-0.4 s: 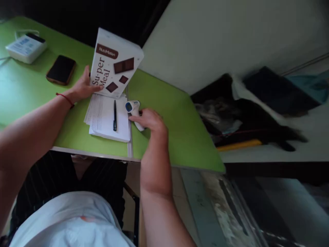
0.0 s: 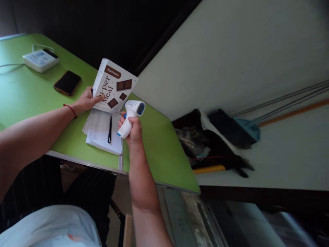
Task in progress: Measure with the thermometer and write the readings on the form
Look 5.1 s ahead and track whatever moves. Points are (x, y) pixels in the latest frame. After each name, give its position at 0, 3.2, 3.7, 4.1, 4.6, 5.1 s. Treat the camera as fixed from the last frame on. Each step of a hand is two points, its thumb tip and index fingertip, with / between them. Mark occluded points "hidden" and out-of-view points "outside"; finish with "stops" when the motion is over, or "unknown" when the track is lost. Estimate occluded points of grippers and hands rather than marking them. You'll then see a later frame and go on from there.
white infrared thermometer: (131, 115) (128, 126) (129, 132) stops
black pen: (110, 129) (110, 129) (109, 129) (127, 117) (121, 149) (121, 153)
right hand: (128, 114)/(122, 115) (121, 129)/(125, 130) (107, 127)/(110, 124) (117, 127)/(117, 115) (125, 144)/(112, 134) (102, 142)/(102, 143)

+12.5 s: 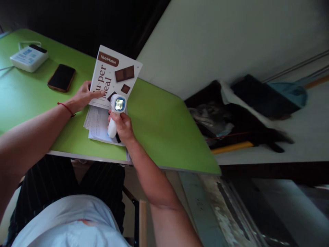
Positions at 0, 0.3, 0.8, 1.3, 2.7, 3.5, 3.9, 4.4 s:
white Super Meal box: (115, 78) (116, 76) (114, 74) (113, 71) (112, 76) stops
white infrared thermometer: (116, 114) (117, 113) (118, 113) (128, 108) (133, 120) stops
black pen: (118, 138) (118, 138) (118, 138) (118, 138) (120, 135) (123, 144) stops
right hand: (109, 110)/(108, 116) (109, 111)/(109, 116) (111, 111)/(109, 116) (119, 109)/(121, 112) (115, 129)/(117, 119) (104, 138)/(105, 141) stops

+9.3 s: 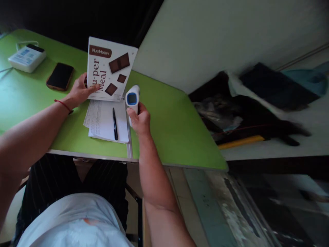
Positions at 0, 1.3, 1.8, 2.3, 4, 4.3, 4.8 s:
white infrared thermometer: (132, 104) (117, 106) (117, 107) (117, 107) (134, 116) stops
black pen: (115, 123) (115, 123) (115, 123) (115, 123) (122, 126) (133, 138) (122, 144)
right hand: (125, 108)/(127, 108) (113, 105)/(112, 112) (112, 104)/(111, 113) (112, 105)/(111, 113) (120, 120)/(115, 112) (127, 127)/(116, 124) (104, 139)/(104, 140)

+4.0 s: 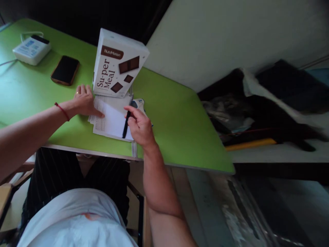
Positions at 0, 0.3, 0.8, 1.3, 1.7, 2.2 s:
black pen: (126, 123) (139, 137) (127, 142) stops
left hand: (105, 118)/(93, 86) (100, 135)/(102, 109) stops
right hand: (124, 117)/(120, 108) (133, 125)/(121, 121) (108, 136)/(108, 137) stops

